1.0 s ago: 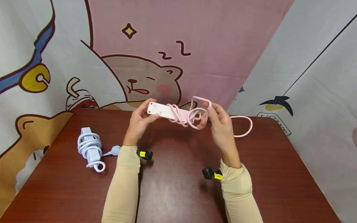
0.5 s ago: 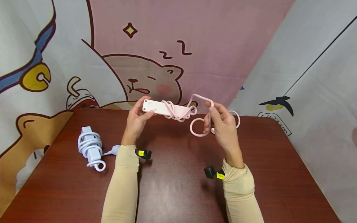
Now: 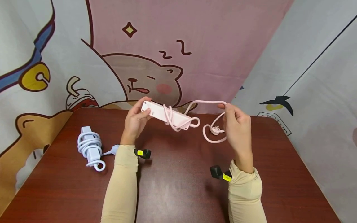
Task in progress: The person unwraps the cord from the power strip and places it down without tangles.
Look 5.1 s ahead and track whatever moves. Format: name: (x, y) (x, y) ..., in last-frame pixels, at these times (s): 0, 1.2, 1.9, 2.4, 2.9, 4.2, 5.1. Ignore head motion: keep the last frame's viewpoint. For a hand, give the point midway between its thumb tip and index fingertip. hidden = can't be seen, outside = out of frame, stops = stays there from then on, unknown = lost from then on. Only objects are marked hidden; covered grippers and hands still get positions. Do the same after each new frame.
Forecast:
pink power strip with cord: (167, 115) (167, 110) (166, 108) (166, 108) (163, 106) (162, 117) (162, 115)
right hand: (226, 105) (212, 119) (208, 123) (204, 129) (204, 133) (229, 105) (224, 114)

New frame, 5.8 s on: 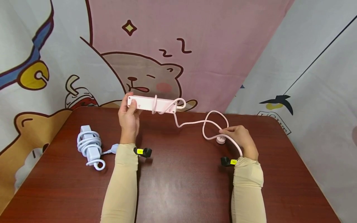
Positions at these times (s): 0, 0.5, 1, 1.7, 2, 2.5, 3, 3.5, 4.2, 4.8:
pink power strip with cord: (153, 105) (150, 102) (155, 103) (162, 106) (162, 106) (161, 105) (160, 105) (158, 104) (158, 105) (159, 107)
left hand: (137, 96) (133, 96) (141, 96) (149, 98) stops
right hand: (225, 131) (230, 135) (262, 113) (194, 118) (184, 123) (185, 132) (189, 135) (190, 143) (188, 139) (204, 115)

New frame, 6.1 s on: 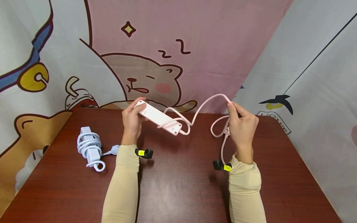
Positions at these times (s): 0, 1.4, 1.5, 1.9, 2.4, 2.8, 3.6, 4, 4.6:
pink power strip with cord: (159, 118) (157, 109) (157, 109) (157, 109) (158, 108) (157, 108) (156, 108) (155, 109) (150, 108)
left hand: (149, 101) (143, 99) (143, 99) (143, 99) (144, 99) (144, 99) (142, 99) (141, 99) (137, 99)
right hand: (233, 103) (219, 131) (218, 133) (219, 131) (208, 121) (189, 125) (187, 135) (187, 131) (206, 114)

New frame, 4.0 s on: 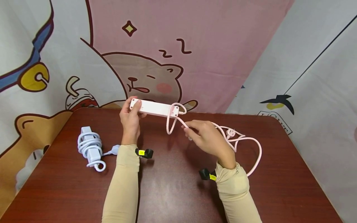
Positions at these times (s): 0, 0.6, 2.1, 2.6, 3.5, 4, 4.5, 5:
pink power strip with cord: (155, 108) (150, 108) (161, 120) (169, 125) stops
light blue power strip with cord: (90, 146) (90, 146) (90, 146) (90, 146) (90, 146) (90, 146) (90, 145) (110, 146)
left hand: (142, 99) (138, 99) (152, 113) (160, 124) (134, 100) (89, 116) (90, 131) (101, 138)
right hand: (188, 131) (207, 114) (212, 138) (208, 137) (186, 128) (130, 148) (120, 148) (136, 140)

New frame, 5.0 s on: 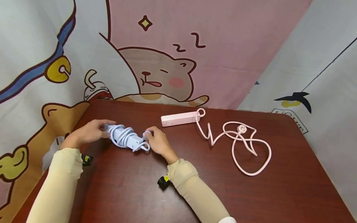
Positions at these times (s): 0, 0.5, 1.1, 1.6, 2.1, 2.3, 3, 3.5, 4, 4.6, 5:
light blue power strip with cord: (124, 137) (139, 133) (172, 121) (195, 112) (196, 104) (196, 100) (191, 96) (192, 97) (190, 96) (188, 97) (187, 100)
left hand: (116, 129) (131, 126) (160, 114) (181, 103) (181, 96) (181, 95) (177, 93) (179, 94) (177, 94) stops
right hand: (148, 132) (158, 132) (196, 119) (220, 109) (231, 103) (229, 105) (227, 107) (196, 111) (196, 110) (206, 103) (214, 101)

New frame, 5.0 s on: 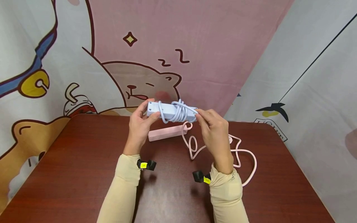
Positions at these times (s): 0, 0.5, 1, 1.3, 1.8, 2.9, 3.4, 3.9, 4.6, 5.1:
light blue power strip with cord: (173, 112) (174, 119) (174, 120) (172, 118) (167, 114) (160, 107) stops
left hand: (161, 107) (162, 110) (161, 111) (158, 109) (151, 105) (144, 101) stops
right hand: (199, 112) (208, 112) (212, 114) (211, 115) (209, 114) (201, 122) (198, 127) (195, 132) (194, 133) (198, 125)

